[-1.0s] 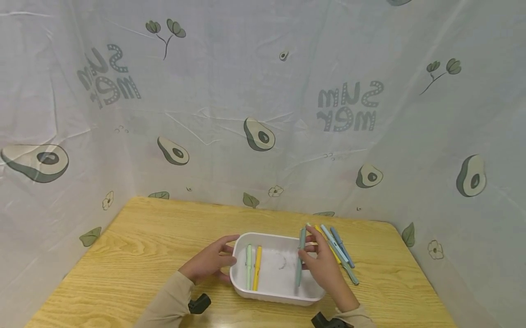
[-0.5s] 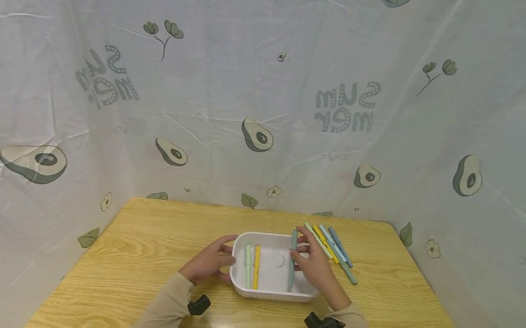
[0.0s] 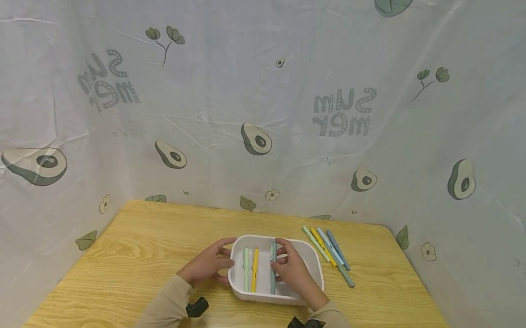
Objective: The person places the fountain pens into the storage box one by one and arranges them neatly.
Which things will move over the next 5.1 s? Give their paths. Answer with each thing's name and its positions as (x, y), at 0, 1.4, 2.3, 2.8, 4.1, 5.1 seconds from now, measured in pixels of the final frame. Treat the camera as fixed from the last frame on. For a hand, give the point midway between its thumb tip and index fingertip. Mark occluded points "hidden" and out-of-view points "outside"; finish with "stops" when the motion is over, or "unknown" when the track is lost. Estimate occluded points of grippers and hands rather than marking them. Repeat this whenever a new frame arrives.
gray-green fountain pen: (273, 267) (263, 271) stops
mint green fountain pen: (316, 244) (316, 244) (316, 244) (316, 244) (317, 246) (315, 255)
right hand: (277, 251) (267, 262) (324, 237) (334, 248) (330, 260) (321, 259)

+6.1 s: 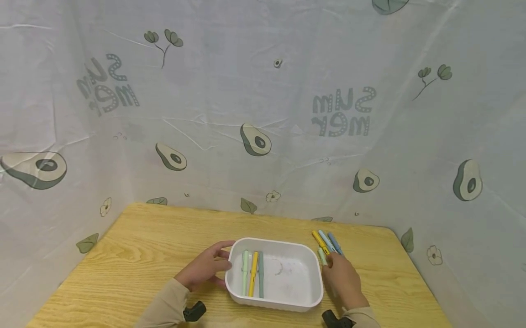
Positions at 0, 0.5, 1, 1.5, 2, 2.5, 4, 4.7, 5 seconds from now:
mint green fountain pen: (325, 268) (328, 263) (330, 252) (329, 249) (330, 247) (329, 246) (329, 250) (326, 248) (321, 249)
right hand: (331, 263) (332, 263) (336, 243) (339, 235) (340, 232) (339, 233) (336, 235) (335, 232) (330, 233)

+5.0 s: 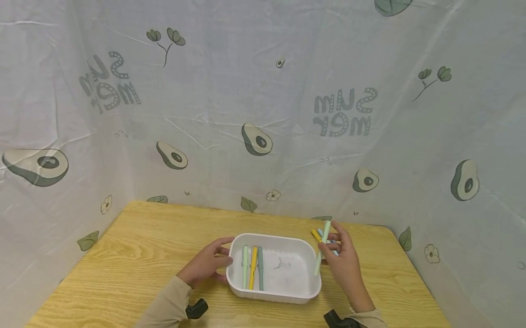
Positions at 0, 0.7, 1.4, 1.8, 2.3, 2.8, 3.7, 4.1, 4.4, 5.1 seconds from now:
mint green fountain pen: (321, 248) (307, 251) (283, 263) (275, 265) (272, 269) stops
right hand: (330, 231) (315, 234) (286, 245) (279, 250) (276, 256) (274, 258) (282, 247) (321, 237) (327, 241) (332, 255)

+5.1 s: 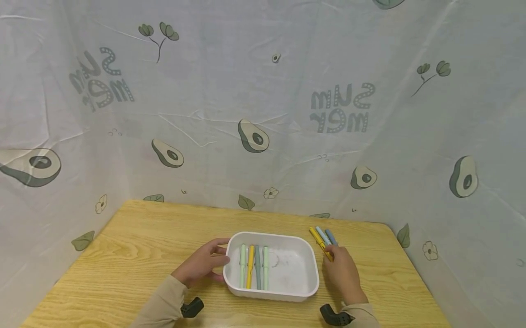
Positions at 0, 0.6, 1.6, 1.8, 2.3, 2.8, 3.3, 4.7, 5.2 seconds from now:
yellow fountain pen: (322, 246) (322, 246) (323, 251) (324, 254) (323, 258) (326, 266) (326, 266) (325, 248) (325, 244)
right hand: (330, 253) (333, 254) (329, 254) (330, 259) (327, 254) (329, 262) (330, 259) (332, 235) (332, 230)

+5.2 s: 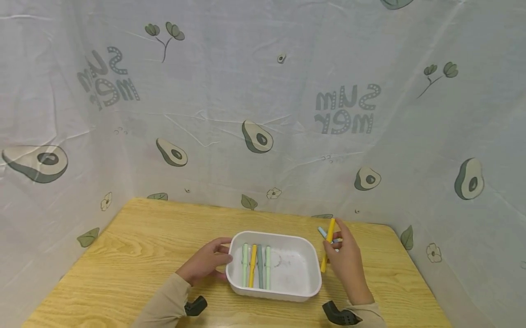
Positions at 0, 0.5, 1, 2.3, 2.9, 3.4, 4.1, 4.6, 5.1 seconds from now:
yellow fountain pen: (328, 245) (332, 244) (333, 245) (323, 247) (320, 252) (316, 253) (303, 255) (292, 262) (280, 266)
right hand: (335, 231) (339, 229) (340, 230) (332, 231) (327, 235) (322, 236) (307, 238) (295, 246) (282, 251)

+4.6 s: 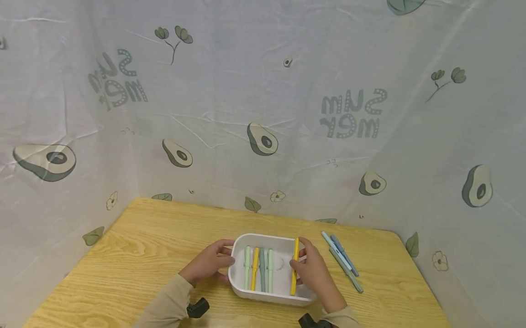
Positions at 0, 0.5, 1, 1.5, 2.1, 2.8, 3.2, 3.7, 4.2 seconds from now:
yellow fountain pen: (295, 266) (283, 269) (282, 271) (282, 271) (277, 271) stops
right hand: (298, 249) (285, 255) (286, 258) (286, 258) (281, 259) (311, 239) (341, 238) (352, 244) (350, 251)

